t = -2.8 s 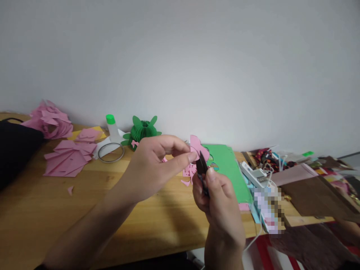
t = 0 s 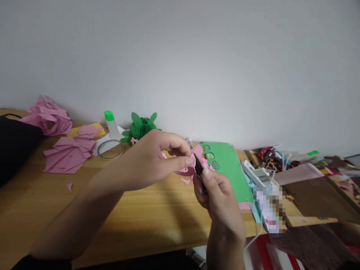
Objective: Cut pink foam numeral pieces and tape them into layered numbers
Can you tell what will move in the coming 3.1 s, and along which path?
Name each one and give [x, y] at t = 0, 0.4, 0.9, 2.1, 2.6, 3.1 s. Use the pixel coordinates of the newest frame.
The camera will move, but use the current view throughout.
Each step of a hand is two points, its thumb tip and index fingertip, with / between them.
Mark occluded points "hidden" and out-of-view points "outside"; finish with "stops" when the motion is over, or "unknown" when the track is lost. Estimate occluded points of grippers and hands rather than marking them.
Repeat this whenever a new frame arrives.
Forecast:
blue thread snips: [201, 176] [204, 177] [211, 177] [228, 179] [225, 183] [167, 174]
single pink numeral 3 cutout: [195, 159] [196, 166] [203, 171] hidden hidden [148, 170]
left hand: [192, 158]/[191, 171] [196, 163]/[196, 174] [205, 166]/[201, 173] [206, 159]/[203, 157] [204, 161]/[199, 161] [148, 174]/[149, 177]
right hand: [202, 168]/[201, 194] [205, 169]/[203, 195] [214, 170]/[211, 195] [218, 172]/[217, 178] [215, 180]/[213, 186] [159, 171]/[160, 181]

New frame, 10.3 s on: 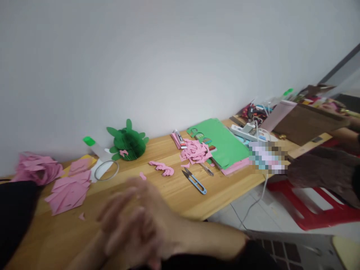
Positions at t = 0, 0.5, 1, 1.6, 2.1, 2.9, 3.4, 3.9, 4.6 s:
B-7000 glue tube: [180, 139] [180, 139] [180, 139] [180, 139] [180, 139] [181, 133] [171, 145] [161, 159] [163, 184]

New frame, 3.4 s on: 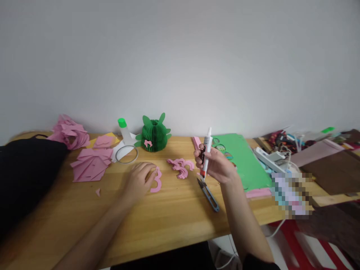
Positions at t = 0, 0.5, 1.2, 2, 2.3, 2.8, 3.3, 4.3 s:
B-7000 glue tube: [206, 153] [208, 170] [218, 204] [250, 234] outside [244, 196] [218, 162] hidden
left hand: [155, 169]/[157, 171] [155, 170]/[157, 171] [189, 180]/[195, 190] [206, 193]/[210, 211] [230, 232]/[224, 229] [174, 188]/[174, 179] [182, 162]/[183, 159] [195, 135]/[198, 141]
right hand: [201, 154]/[201, 149] [197, 167]/[195, 158] [218, 188]/[200, 173] [261, 209]/[217, 189] [284, 238]/[232, 214] [231, 192]/[231, 191] [213, 163]/[212, 158] unknown

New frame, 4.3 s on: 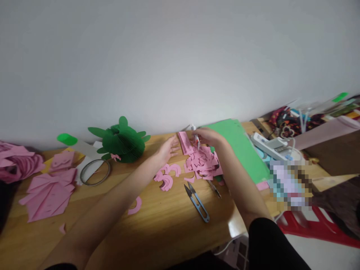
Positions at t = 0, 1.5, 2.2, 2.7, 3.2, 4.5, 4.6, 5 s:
stack of pink numeral 3 cutouts: [167, 175] [167, 175] [167, 175] [167, 175] [167, 175] [161, 176] [162, 178] [158, 177]
B-7000 glue tube: hidden [194, 138] [186, 139] [185, 140] stops
left hand: [178, 134]/[183, 139] [175, 128]/[185, 134] [170, 126]/[174, 131] [152, 136]/[158, 137] [151, 163]/[153, 162] [133, 181]/[142, 172] stops

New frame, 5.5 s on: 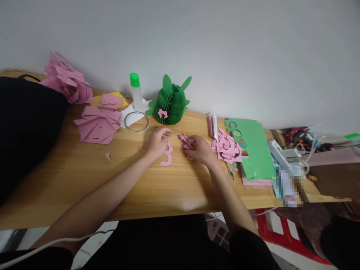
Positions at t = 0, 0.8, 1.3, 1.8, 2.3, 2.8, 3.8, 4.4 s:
single pink numeral 3 cutout: [168, 154] [156, 189] [158, 209] [172, 192] [171, 190] [181, 183] [195, 173] [198, 183]
stack of pink numeral 3 cutouts: [188, 144] [171, 142] [161, 148] stops
left hand: [161, 139]/[173, 133] [156, 204]/[160, 184] [153, 210]/[164, 200] [166, 197]/[170, 193] [165, 218]/[166, 205] [172, 175]/[168, 173] [190, 186]/[190, 187] [190, 189]/[190, 190]
right hand: [185, 152]/[187, 141] [170, 149]/[171, 143] [186, 149]/[184, 148] [186, 165]/[184, 164] [203, 150]/[198, 155] [200, 173]/[205, 186] [193, 180]/[192, 186] [204, 183]/[196, 190]

